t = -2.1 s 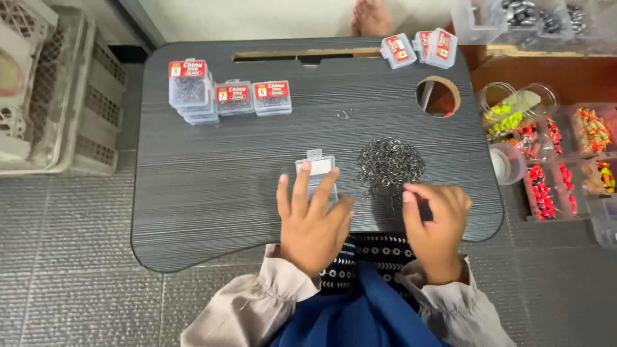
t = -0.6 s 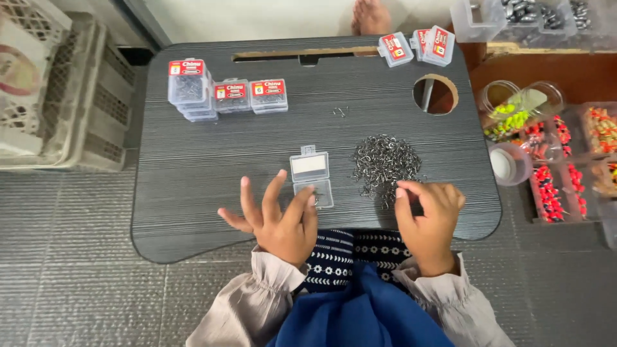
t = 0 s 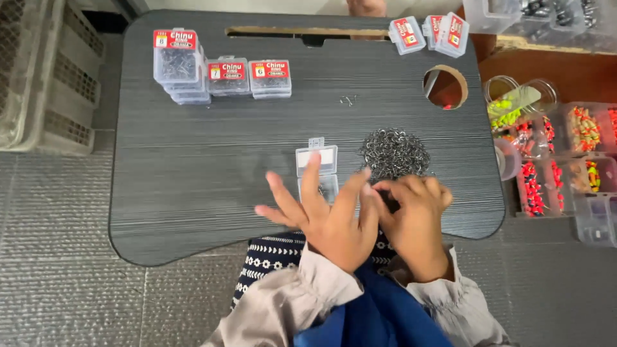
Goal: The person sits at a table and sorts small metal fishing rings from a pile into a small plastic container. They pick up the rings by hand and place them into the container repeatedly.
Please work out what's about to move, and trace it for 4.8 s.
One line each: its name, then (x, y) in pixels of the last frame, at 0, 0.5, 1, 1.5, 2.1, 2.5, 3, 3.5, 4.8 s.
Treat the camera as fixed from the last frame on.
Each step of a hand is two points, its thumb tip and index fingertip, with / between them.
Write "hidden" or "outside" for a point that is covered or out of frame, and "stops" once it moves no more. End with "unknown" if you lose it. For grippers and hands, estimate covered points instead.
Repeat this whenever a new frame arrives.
small bunch of metal fishing hooks: hidden (363, 185) (361, 183) (359, 186) (358, 184) (332, 185) (313, 179) (327, 189) (318, 185)
left hand: (361, 187)/(368, 174) (357, 196)/(353, 187) (302, 178)/(304, 186) (321, 185)/(318, 185) (344, 191)/(333, 174) (333, 188)/(331, 174) (310, 176)/(315, 180) (321, 184)/(326, 184) (315, 181)/(323, 178)
right hand: (369, 193)/(377, 190) (378, 191)/(378, 187) (377, 189)/(377, 184) (363, 190)/(368, 190) (366, 189)/(369, 188) (341, 189)/(343, 188) (338, 190)/(342, 193) (339, 191)/(333, 188) (342, 187)/(339, 181)

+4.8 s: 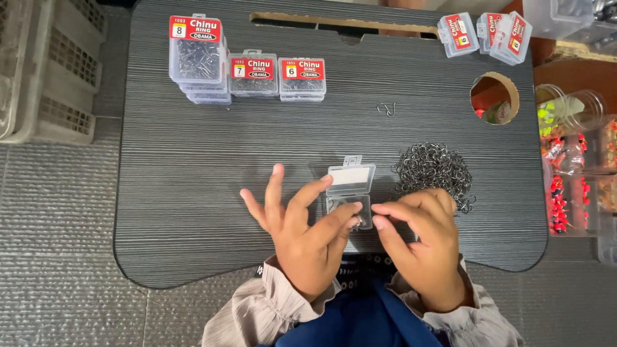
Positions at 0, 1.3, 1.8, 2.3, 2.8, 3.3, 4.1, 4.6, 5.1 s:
left hand: (352, 212)/(360, 207) (345, 214)/(350, 206) (362, 217)/(362, 213) (339, 210)/(344, 207) (368, 220)/(364, 222) (346, 208)/(344, 208) (337, 204)/(337, 206) (335, 201)/(334, 202) (339, 204)/(328, 192)
right hand: (378, 216)/(375, 207) (376, 210)/(374, 203) (376, 221)/(373, 216) (374, 215)/(369, 208) (370, 231)/(368, 219) (399, 210)/(398, 203) (421, 218)/(420, 215) (400, 211)/(404, 206) (415, 210)/(416, 206)

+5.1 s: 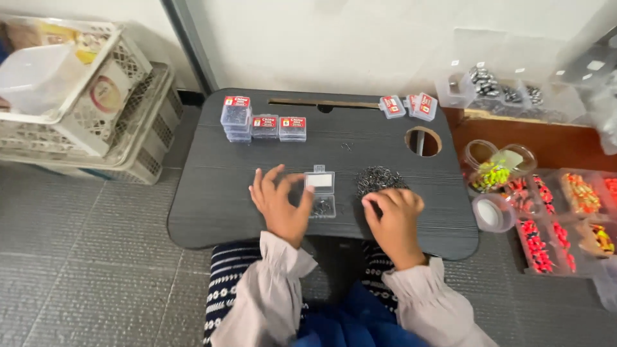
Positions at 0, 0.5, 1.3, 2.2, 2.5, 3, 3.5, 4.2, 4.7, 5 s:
left hand: (309, 189)/(302, 181) (335, 186)/(333, 191) (316, 189)/(320, 186) (323, 192)/(320, 197) (315, 199)/(319, 195) (321, 192)/(322, 193) (332, 199)/(329, 202) (323, 194)/(324, 190) stops
right hand: (365, 203)/(366, 201) (343, 196)/(343, 199) (349, 202)/(350, 202) (345, 197)/(344, 191) (343, 193)/(341, 189) (342, 195)/(345, 198) (338, 200)/(340, 204) (397, 189)/(396, 185) (393, 193)/(394, 190) (392, 192)/(392, 188)

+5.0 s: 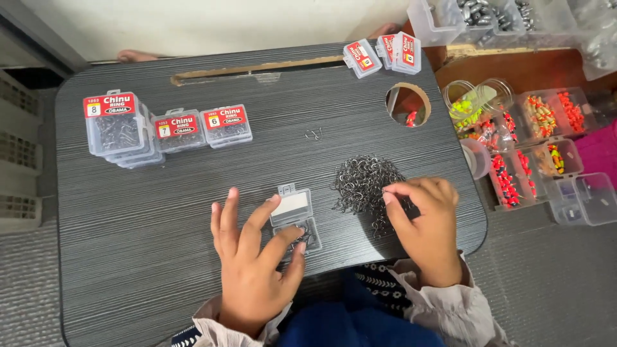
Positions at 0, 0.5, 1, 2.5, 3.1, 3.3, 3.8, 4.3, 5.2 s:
small metal fishing hook: (384, 192) (307, 242) (304, 237) (308, 244) hidden hidden hidden hidden hidden
left hand: (298, 240)/(299, 235) (303, 248)/(298, 240) (293, 239)/(292, 240) (306, 247)/(297, 248) (296, 238)/(293, 240) (300, 238)/(295, 239) (297, 237)/(294, 240) (301, 241)/(298, 239) (300, 238)/(297, 235)
right hand: (387, 198)/(385, 192) (315, 237)/(311, 236) (314, 232)/(309, 233) (317, 237)/(315, 239) (396, 183)/(390, 181) (366, 198)/(368, 196) (357, 202)/(360, 201) (310, 241)/(312, 241) (393, 234)/(394, 231)

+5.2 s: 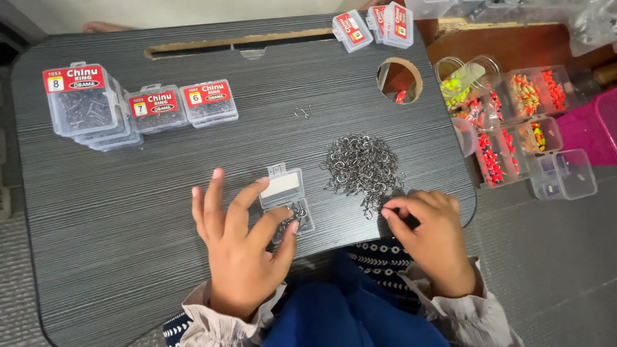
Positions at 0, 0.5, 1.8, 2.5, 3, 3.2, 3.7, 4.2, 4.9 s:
small metal fishing hook: (382, 208) (317, 224) hidden hidden hidden hidden hidden hidden hidden
left hand: (292, 219)/(289, 216) (307, 229)/(301, 223) (292, 218)/(288, 217) (307, 232)/(302, 218) (297, 227)/(292, 226) (295, 229)/(291, 229) (293, 218)/(279, 216) (291, 220)/(278, 218) (295, 233)/(282, 223)
right hand: (386, 213)/(386, 210) (327, 226)/(328, 226) (361, 211)/(365, 208) (317, 219)/(319, 217) (382, 207)/(378, 206) (399, 213)/(395, 215) (362, 220)/(371, 212) (366, 198)/(370, 196) (379, 195)/(381, 189)

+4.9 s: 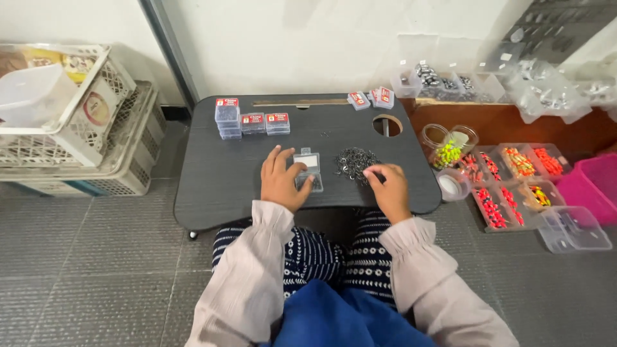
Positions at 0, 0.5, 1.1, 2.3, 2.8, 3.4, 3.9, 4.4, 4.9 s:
tangled metal fishing hooks: (364, 174) (345, 158) (326, 158) (319, 160) (316, 168) (320, 158) (317, 162) hidden hidden
left hand: (310, 178)/(303, 170) (326, 150)/(324, 143) (321, 149)/(321, 158) (314, 152)/(314, 159) (304, 150)/(304, 155) (318, 153)/(316, 161) (306, 153)/(307, 152) stops
right hand: (364, 172)/(367, 170) (348, 154)/(349, 151) (331, 163)/(333, 160) (321, 165)/(322, 166) (317, 168)/(320, 167) (323, 160)/(323, 159) (319, 160)/(320, 160) (380, 153)/(380, 150) (362, 172)/(364, 173)

